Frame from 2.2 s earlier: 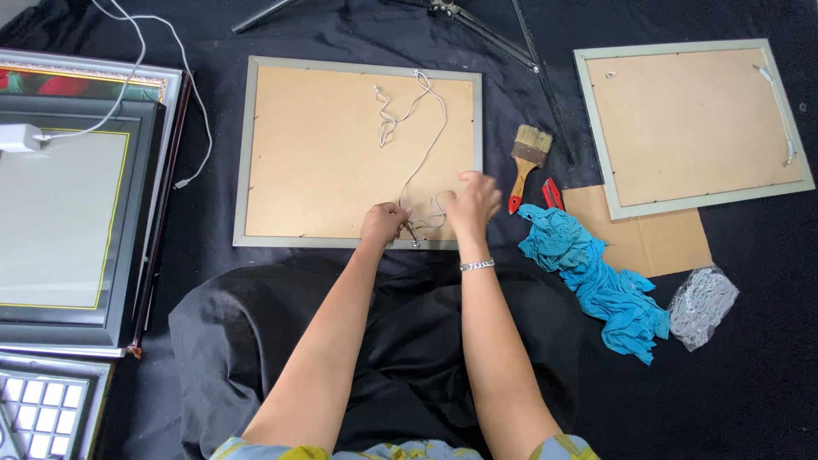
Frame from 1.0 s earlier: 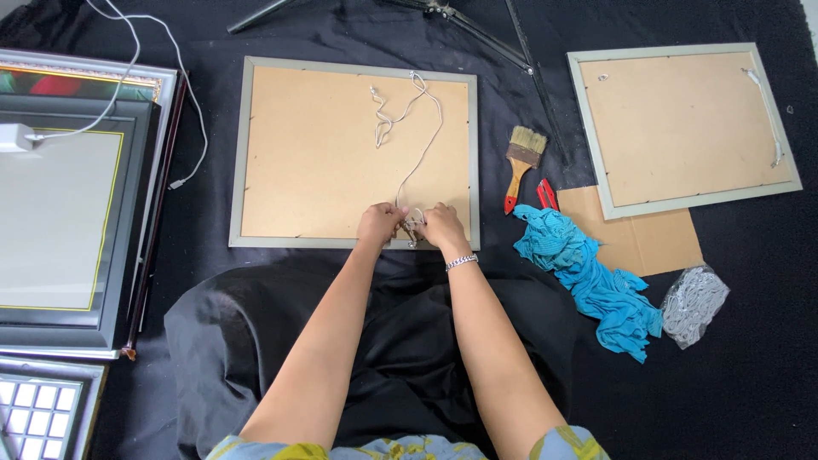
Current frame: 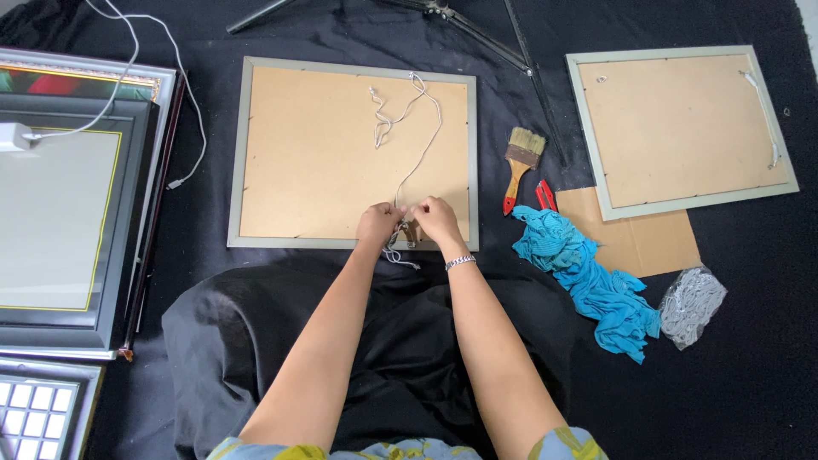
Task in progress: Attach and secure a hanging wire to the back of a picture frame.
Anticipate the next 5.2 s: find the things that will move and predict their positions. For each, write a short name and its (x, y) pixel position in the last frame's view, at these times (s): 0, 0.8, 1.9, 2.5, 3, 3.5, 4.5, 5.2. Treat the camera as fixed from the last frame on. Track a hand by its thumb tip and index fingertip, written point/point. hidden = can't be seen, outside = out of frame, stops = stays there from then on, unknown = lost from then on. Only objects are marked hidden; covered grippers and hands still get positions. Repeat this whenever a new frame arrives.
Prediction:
right hand: (412, 211)/(416, 211) (406, 218)/(408, 219) (407, 222)/(411, 227) (437, 173)/(429, 182) (469, 178)/(480, 175) (407, 228)/(409, 219) (402, 223)/(405, 222) (429, 184)/(427, 194)

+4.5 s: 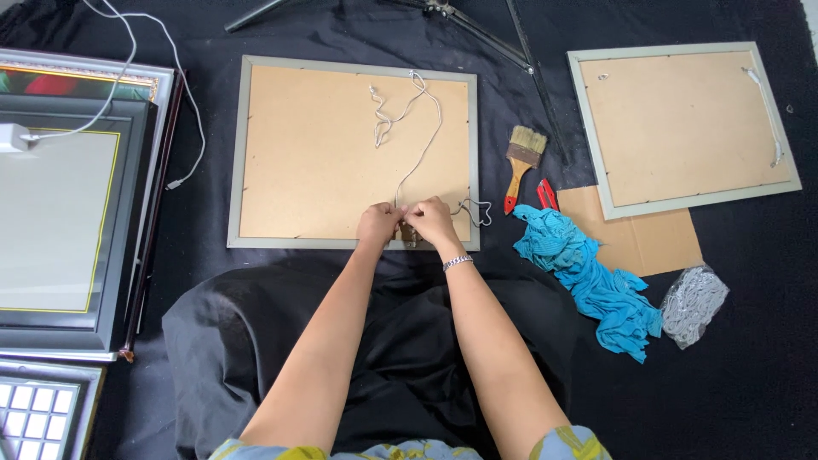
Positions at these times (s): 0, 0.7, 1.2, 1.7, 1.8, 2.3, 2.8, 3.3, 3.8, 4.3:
right hand: (403, 220)/(406, 220) (430, 181)/(428, 192) (473, 158)/(466, 171) (432, 192)/(438, 178) (410, 209)/(407, 206) (402, 225)/(407, 219) (395, 217)/(402, 220) (404, 209)/(405, 228) (416, 214)/(422, 217) (453, 180)/(457, 177)

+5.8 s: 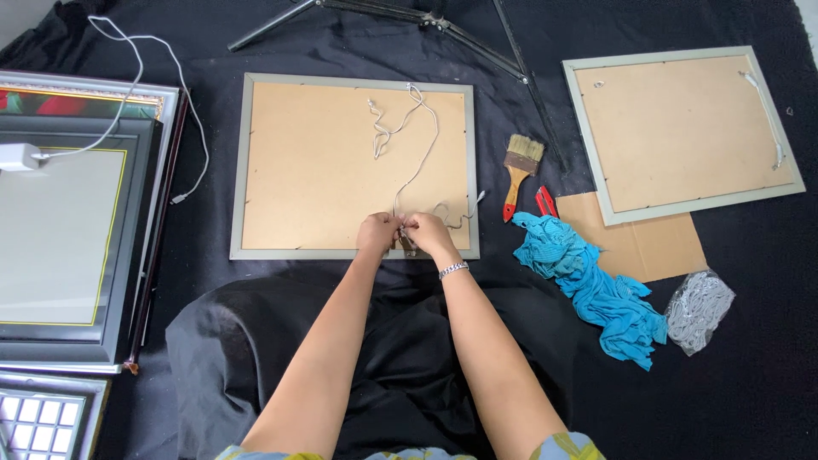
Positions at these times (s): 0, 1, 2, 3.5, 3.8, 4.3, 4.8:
right hand: (404, 230)/(403, 227) (405, 231)/(406, 231) (462, 168)/(454, 180) (401, 237)/(404, 234) (402, 233)/(402, 229) (406, 225)/(406, 233) (454, 169)/(453, 187)

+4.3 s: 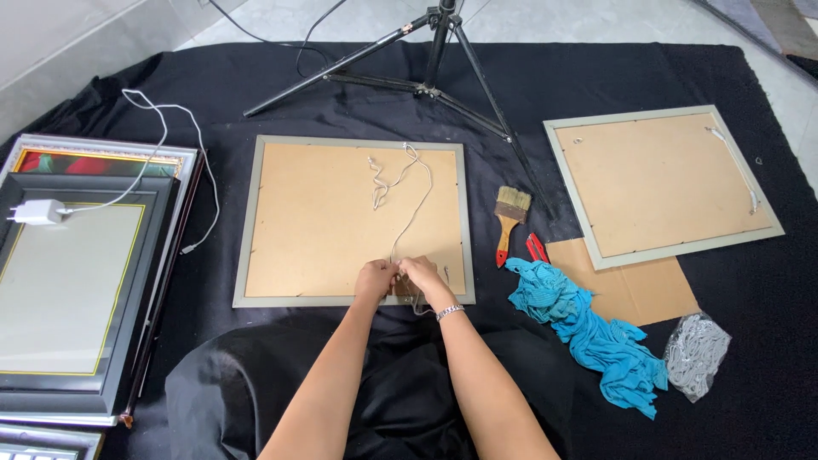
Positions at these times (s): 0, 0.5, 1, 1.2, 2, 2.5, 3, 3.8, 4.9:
white hanging cord: (413, 221) (413, 217) (411, 219) (409, 217) (411, 210) (407, 208) (408, 212) (405, 215) (395, 226)
left hand: (400, 265)/(397, 280) (397, 265)/(395, 278) (397, 264)/(395, 279) (396, 264)/(395, 276) (412, 272)/(402, 254) (417, 283)/(407, 274) (410, 280)/(409, 268) (393, 254)/(397, 254) (408, 273)/(404, 268)
right hand: (400, 269)/(401, 277) (443, 215)/(443, 232) (518, 202)/(504, 208) (459, 231)/(470, 210) (408, 283)/(412, 280) (405, 279)/(403, 269) (406, 272)/(410, 277) (403, 279)/(403, 280) (399, 266)/(401, 265)

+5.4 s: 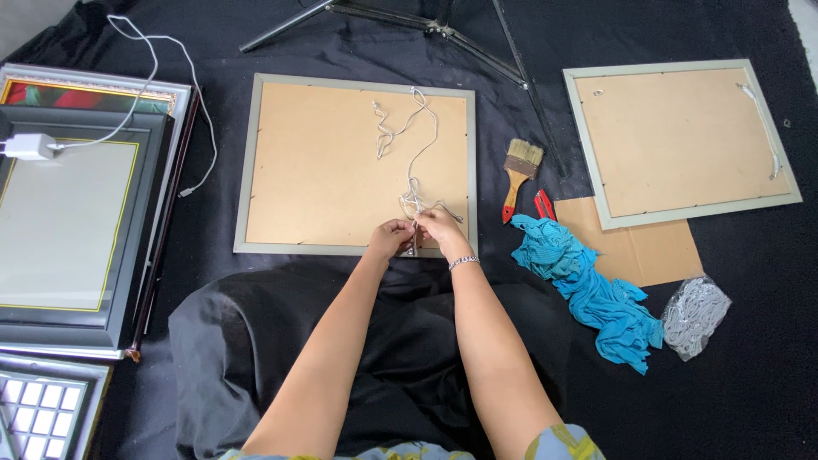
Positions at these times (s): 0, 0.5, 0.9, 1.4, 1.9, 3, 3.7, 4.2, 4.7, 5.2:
white hanging cord: (412, 183) (440, 178) (438, 170) (444, 178) (438, 187) (502, 196) (478, 216) (438, 203) (466, 162) (489, 156)
left hand: (417, 230)/(413, 228) (411, 226)/(410, 227) (407, 223)/(404, 223) (396, 219)/(395, 219) (397, 220)/(395, 220) (410, 204)/(404, 193) (426, 208)/(426, 210) (473, 163)/(470, 166) (428, 130)/(430, 137) (446, 169)/(437, 157)
right hand: (411, 215)/(414, 216) (448, 179)/(454, 178) (401, 224)/(409, 230) (514, 192)/(510, 191) (589, 193)/(561, 185) (652, 200)/(639, 190) (645, 214)/(635, 215) (412, 196)/(409, 192) (473, 164)/(481, 161) (507, 154)/(498, 162)

